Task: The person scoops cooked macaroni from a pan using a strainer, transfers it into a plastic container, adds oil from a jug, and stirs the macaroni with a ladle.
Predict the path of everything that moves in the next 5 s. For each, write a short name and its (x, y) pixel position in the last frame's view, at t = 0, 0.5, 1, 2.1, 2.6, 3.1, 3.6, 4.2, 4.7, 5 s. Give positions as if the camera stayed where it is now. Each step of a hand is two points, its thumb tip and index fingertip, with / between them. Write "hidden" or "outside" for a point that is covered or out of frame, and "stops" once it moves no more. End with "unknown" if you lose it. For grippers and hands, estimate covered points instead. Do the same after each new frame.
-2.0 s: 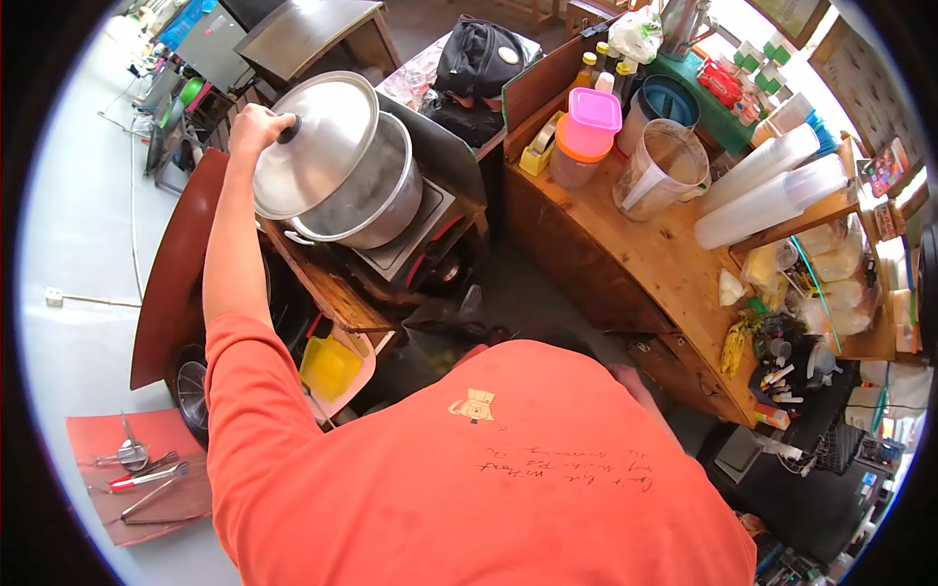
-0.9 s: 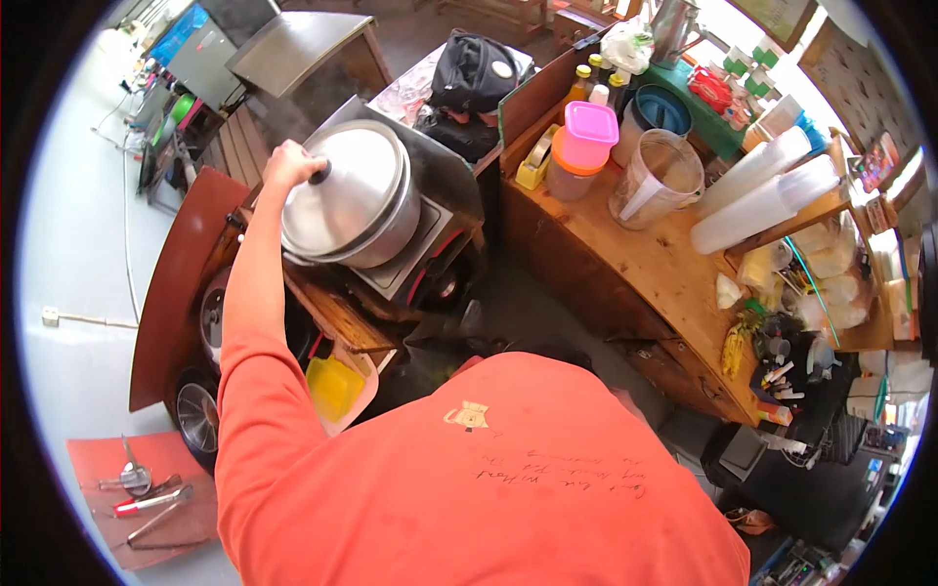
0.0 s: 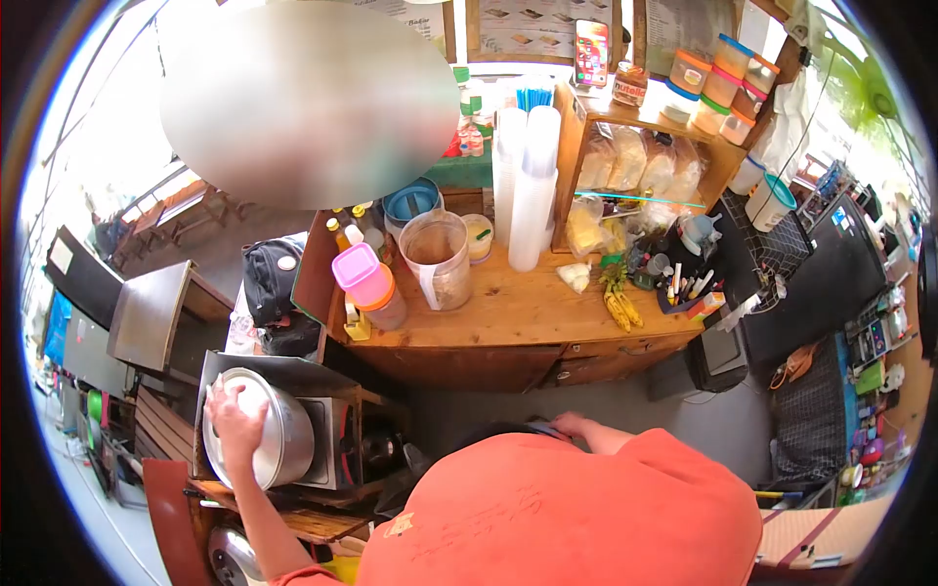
domed steel and glass wok lid: (234, 560) (234, 560) (234, 560) (234, 560) (234, 560) (244, 564) outside outside outside outside
left hand: (262, 404)/(239, 390) (396, 453)/(376, 448) (410, 552)/(394, 560) outside outside (225, 578)/(218, 572) outside outside unknown
right hand: (546, 427)/(549, 426) (551, 395)/(551, 399) (521, 400)/(524, 401) (461, 506)/(465, 502) (474, 511)/(478, 507) (488, 512)/(490, 508) (478, 506)/(478, 500) (484, 516)/(481, 510) (453, 511)/(448, 506) (421, 518)/(425, 512)

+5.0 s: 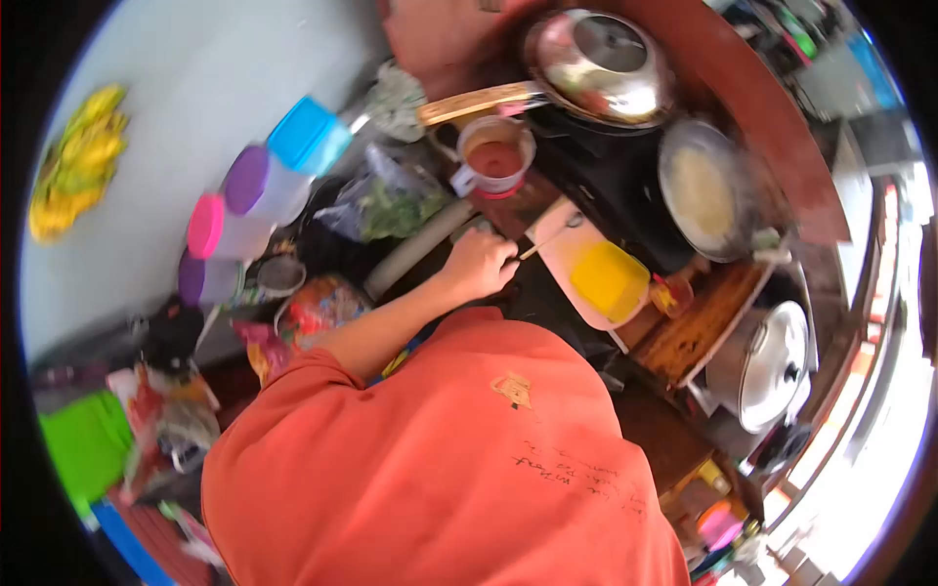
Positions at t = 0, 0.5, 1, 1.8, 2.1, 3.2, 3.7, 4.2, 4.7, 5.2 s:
small mesh strainer with red handle: (280, 275) (280, 275) (283, 277) (284, 282) (311, 299) (707, 147) (707, 191) (707, 195) (727, 179) (745, 186)
square yellow plastic container: (610, 280) (610, 280) (610, 280) (610, 280) (610, 280) (610, 280) (610, 280) (606, 282) (623, 303) (655, 320)
left hand: (513, 265)/(508, 258) (291, 284)/(285, 287) (269, 280)/(260, 280) (260, 290)/(258, 291) (294, 319)/(290, 322) (712, 140)/(705, 135) (706, 174)/(700, 174) (708, 178)/(704, 180) (714, 163)/(714, 166) (731, 167)/(731, 174)
right hand: (583, 380)/(581, 381) (594, 361)/(591, 363) (606, 387)/(604, 388) (594, 380)/(590, 380) (590, 385)/(587, 384) (603, 414)/(600, 407) (623, 330)/(621, 330) (616, 315)/(617, 322) (626, 341)/(623, 347) (652, 362)/(648, 363)

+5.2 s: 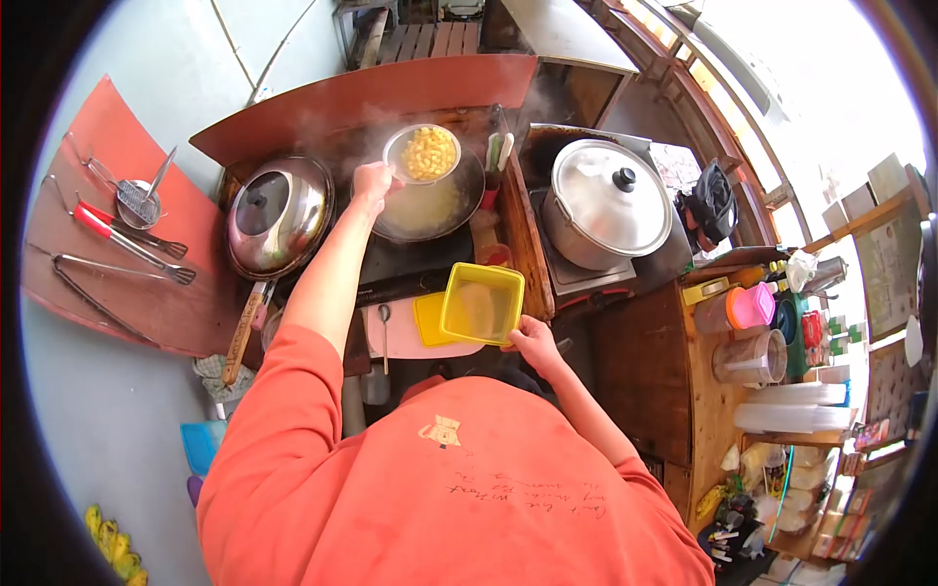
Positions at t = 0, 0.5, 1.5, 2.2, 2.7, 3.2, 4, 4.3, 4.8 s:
small mesh strainer with red handle: (422, 154) (419, 149) (410, 146) (384, 87) (391, 152) (396, 152) (386, 149) (385, 146) (382, 125)
square yellow plastic container: (482, 303) (489, 298) (474, 290) (480, 269) (478, 224) (480, 211) (468, 183) (465, 182) (445, 174)
left hand: (392, 164)/(398, 167) (390, 159)/(396, 163) (384, 159)/(389, 162) (364, 123)/(372, 132) (373, 174)/(376, 181) (376, 169)/(379, 175) (366, 169)/(371, 175) (366, 168)/(370, 176) (362, 146)/(368, 164)
right hand: (507, 330)/(508, 333) (513, 329)/(509, 327) (497, 319)/(496, 321) (503, 302)/(503, 306) (497, 256)/(500, 261) (495, 239)/(494, 243) (474, 195)/(480, 209) (470, 194)/(477, 208) (447, 180)/(453, 193)

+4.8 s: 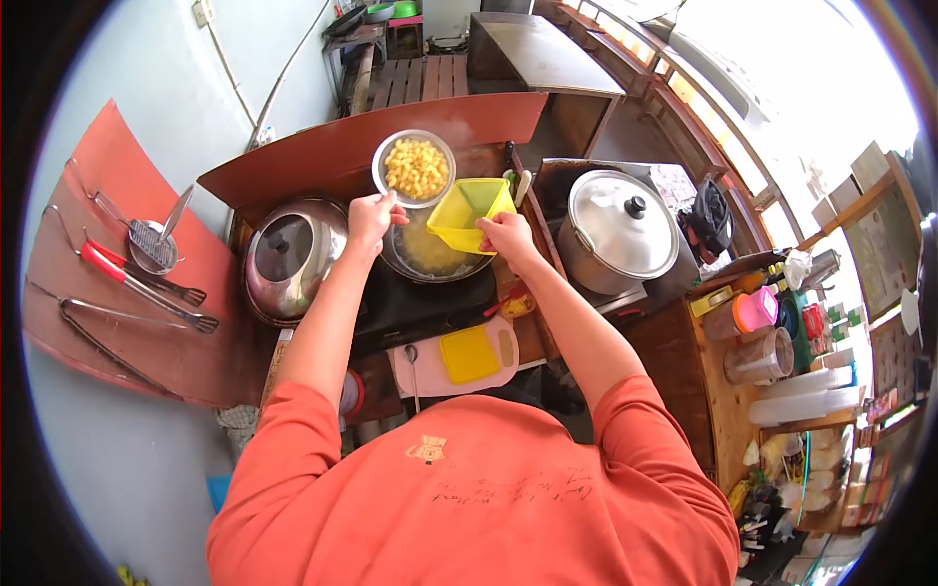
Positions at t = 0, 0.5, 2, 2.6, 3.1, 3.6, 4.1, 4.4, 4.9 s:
small mesh strainer with red handle: (413, 168) (443, 182) (452, 222) (447, 206) (437, 207) (446, 201) (449, 204) (448, 201) (447, 196)
square yellow plastic container: (472, 214) (454, 213) (555, 293) (571, 294) (593, 297) (593, 309) (592, 315) stops
left hand: (394, 189)/(401, 207) (417, 213)/(413, 208) (428, 228)/(428, 231) (421, 222)/(423, 227) (415, 227)/(417, 233) (418, 221)/(421, 226) (422, 222)/(425, 228) (424, 221)/(428, 226) (421, 214)/(426, 219)
right hand: (479, 222)/(486, 234) (463, 219)/(467, 232) (578, 325)/(578, 331) (595, 323)/(596, 331) (609, 334)/(609, 338) (612, 344)/(613, 348) (613, 351)/(612, 353) stops

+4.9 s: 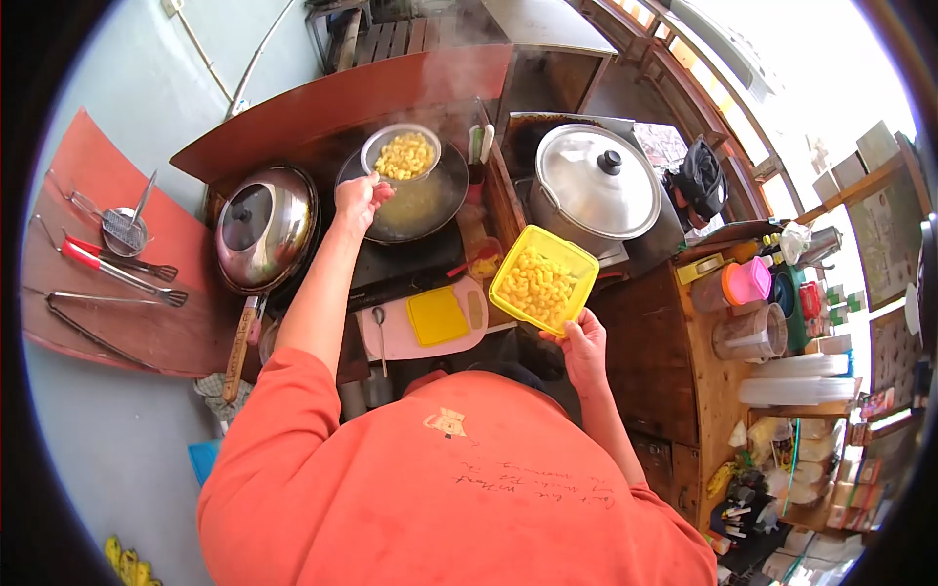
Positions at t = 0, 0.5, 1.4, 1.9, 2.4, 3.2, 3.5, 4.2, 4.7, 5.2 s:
small mesh strainer with red handle: (402, 154) (395, 164) (394, 159) (388, 154) (382, 147) (408, 136) (398, 124) (386, 171) (428, 183) (407, 161)
square yellow plastic container: (544, 278) (539, 281) (494, 240) (460, 180) (446, 170) (420, 149) (420, 158) (489, 202) (537, 251) (540, 252)
left hand: (375, 174)/(381, 179) (372, 185)/(378, 192) (369, 179)/(375, 184) (364, 172)/(370, 178) (358, 171)/(364, 178) (385, 168)/(386, 155) (367, 151)/(369, 150) (367, 178)/(365, 181) (398, 187)/(400, 193) (376, 177)/(379, 183)
right hand: (566, 320)/(567, 321) (561, 318)/(562, 323) (518, 268)/(517, 270) (477, 195)/(486, 205) (461, 181)/(469, 190) (432, 160)/(440, 170) (431, 166)/(437, 178) (510, 229)/(515, 238) (557, 285)/(559, 290) (562, 288)/(561, 286)

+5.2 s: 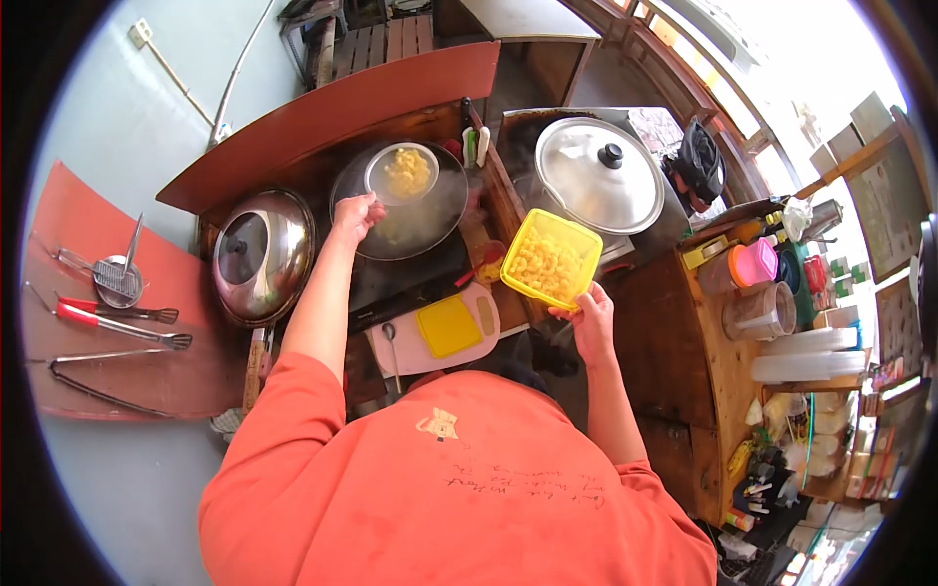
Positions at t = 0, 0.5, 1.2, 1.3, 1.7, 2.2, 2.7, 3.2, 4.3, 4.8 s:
small mesh strainer with red handle: (402, 173) (359, 191) (423, 195) (421, 191) (387, 165) (404, 178) (408, 173) (391, 158) (397, 162) (385, 148)
square yellow plastic container: (551, 259) (552, 260) (554, 260) (553, 260) (554, 261) (555, 261) (554, 262) (555, 263) (550, 262) (524, 252)
left hand: (372, 192)/(375, 198) (342, 189)/(341, 192) (394, 200)/(394, 205) (389, 198)/(390, 203) (359, 188)/(361, 194) (374, 197)/(376, 202) (379, 195)/(383, 201) (365, 186)/(371, 190) (367, 183)/(372, 189) (358, 178)/(365, 183)
right hand: (577, 294)/(576, 292) (577, 294)/(578, 295) (576, 296)/(576, 297) (577, 294)/(575, 294) (578, 292)/(581, 297) (578, 291)/(580, 296) (577, 291)/(578, 294) (577, 292)/(579, 295) (573, 293)/(576, 295) (555, 280)/(557, 286)

